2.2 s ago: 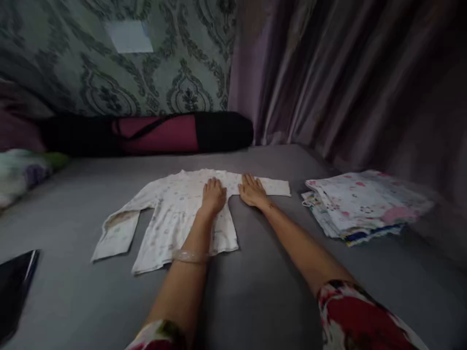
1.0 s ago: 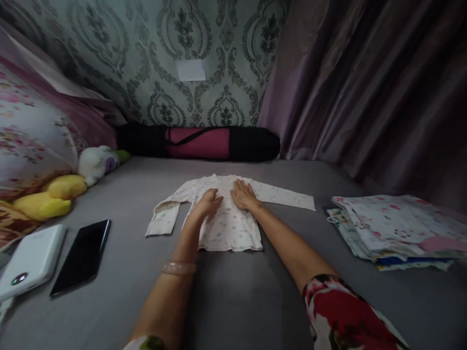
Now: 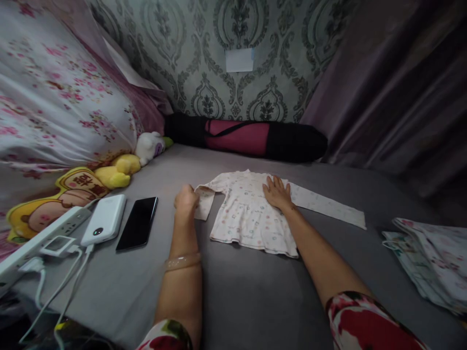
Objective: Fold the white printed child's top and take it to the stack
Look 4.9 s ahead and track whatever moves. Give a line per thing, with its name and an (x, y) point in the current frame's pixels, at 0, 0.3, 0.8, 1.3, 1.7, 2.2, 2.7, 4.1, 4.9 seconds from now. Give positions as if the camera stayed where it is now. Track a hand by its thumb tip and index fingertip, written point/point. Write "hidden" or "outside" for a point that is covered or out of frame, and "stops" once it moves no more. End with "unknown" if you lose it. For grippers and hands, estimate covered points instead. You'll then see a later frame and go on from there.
left hand: (197, 194)/(196, 194) (198, 185)/(204, 183) (193, 188)/(190, 186) (178, 191)/(166, 181) (175, 190)/(172, 182) (174, 185)/(172, 179) (183, 177)/(183, 172) (295, 250)/(295, 249) (304, 256)/(304, 258)

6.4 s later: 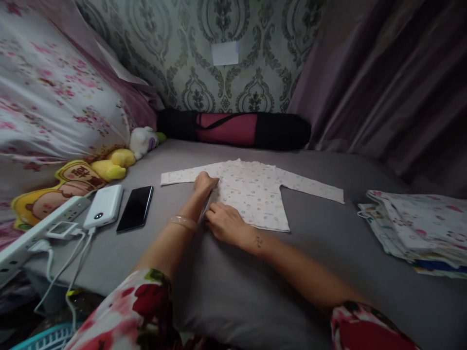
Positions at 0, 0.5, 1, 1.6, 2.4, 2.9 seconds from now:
left hand: (218, 180)/(211, 180) (215, 178)/(213, 179) (232, 184)/(234, 181) (242, 178)/(238, 170) (245, 202)/(245, 191) (227, 211)/(229, 197)
right hand: (210, 221)/(210, 220) (210, 212)/(209, 213) (239, 197)/(235, 196) (247, 179)/(250, 171) (248, 199)/(247, 187) (261, 217)/(256, 203)

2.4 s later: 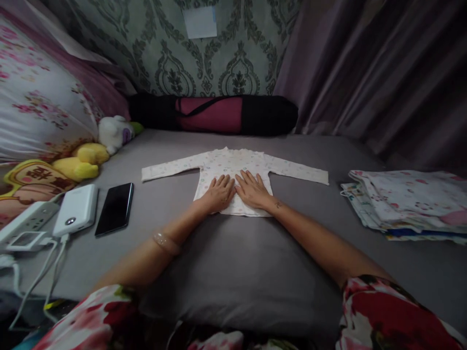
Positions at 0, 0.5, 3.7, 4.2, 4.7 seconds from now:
left hand: (235, 191)/(235, 180) (216, 202)/(218, 188) (272, 171)/(269, 159) (273, 168)/(271, 153) (236, 150)/(238, 156)
right hand: (237, 188)/(236, 176) (251, 205)/(246, 191) unknown

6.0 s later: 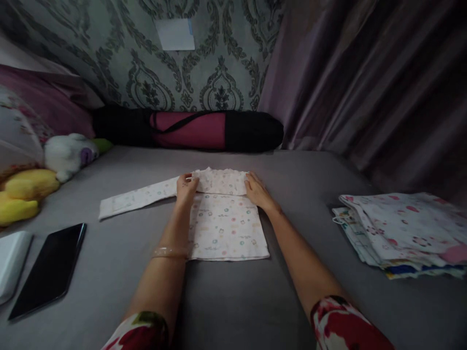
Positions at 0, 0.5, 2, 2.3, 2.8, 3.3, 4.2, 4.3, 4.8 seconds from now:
white printed child's top: (223, 211) (223, 211) (223, 208) (221, 210) (221, 209) (219, 210) (220, 211) (220, 211) (212, 212)
left hand: (198, 178)/(194, 174) (194, 180)/(193, 168) (194, 199)/(198, 192) (191, 197)/(195, 192) (184, 197)/(192, 191) (162, 194)/(168, 188) (122, 205)/(105, 210) (120, 206)/(109, 210) (108, 175)/(107, 173)
right hand: (247, 181)/(245, 174) (247, 188)/(249, 177) (221, 179)/(226, 170) (215, 184)/(219, 175) (190, 186)/(194, 176) (194, 175)/(200, 168) (183, 182)/(184, 184) (183, 184)/(185, 185) (178, 192)/(181, 180)

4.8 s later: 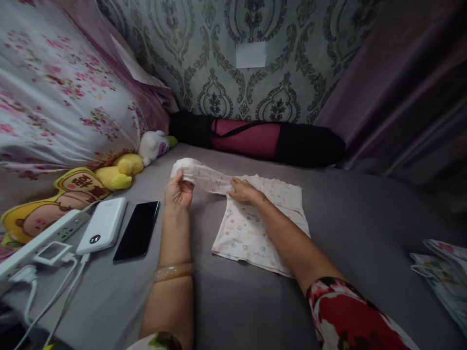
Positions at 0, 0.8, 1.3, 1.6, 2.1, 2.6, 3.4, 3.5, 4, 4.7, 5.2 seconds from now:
left hand: (184, 168)/(183, 166) (238, 169)/(236, 170) (227, 178)/(227, 175) (235, 195)/(234, 178) (236, 202)/(241, 190) (238, 193)/(238, 183) (251, 192)/(248, 182) (251, 192)/(245, 181) (247, 190)/(240, 180) (261, 191)/(259, 181) (263, 192)/(260, 181)
right hand: (227, 193)/(229, 182) (262, 181)/(248, 189) (275, 177)/(258, 182) (270, 181)/(265, 180) (282, 190)/(280, 186) (297, 191)/(292, 184) (257, 196)/(257, 186) (260, 196)/(262, 185) (283, 198)/(288, 189) (273, 191)/(271, 182) (271, 193)/(268, 183)

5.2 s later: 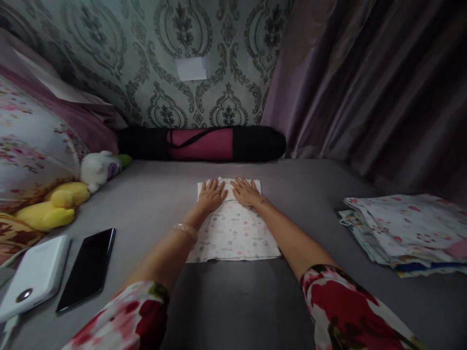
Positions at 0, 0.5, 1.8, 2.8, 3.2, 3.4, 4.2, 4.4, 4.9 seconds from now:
white printed child's top: (231, 217) (231, 217) (231, 220) (231, 219) (230, 211) (229, 205) (230, 194) stops
left hand: (227, 192)/(224, 182) (227, 198)/(223, 188) (181, 263)/(195, 254) (187, 252)/(191, 249) (188, 227)/(188, 226) (191, 202)/(190, 205) (203, 184)/(202, 183) (202, 184)/(200, 187) (202, 183)/(200, 187)
right hand: (234, 190)/(231, 182) (231, 200)/(227, 190) (280, 256)/(269, 251) (275, 248)/(266, 248) (275, 226)/(270, 224) (268, 201)/(264, 201) (259, 182)/(259, 183) stops

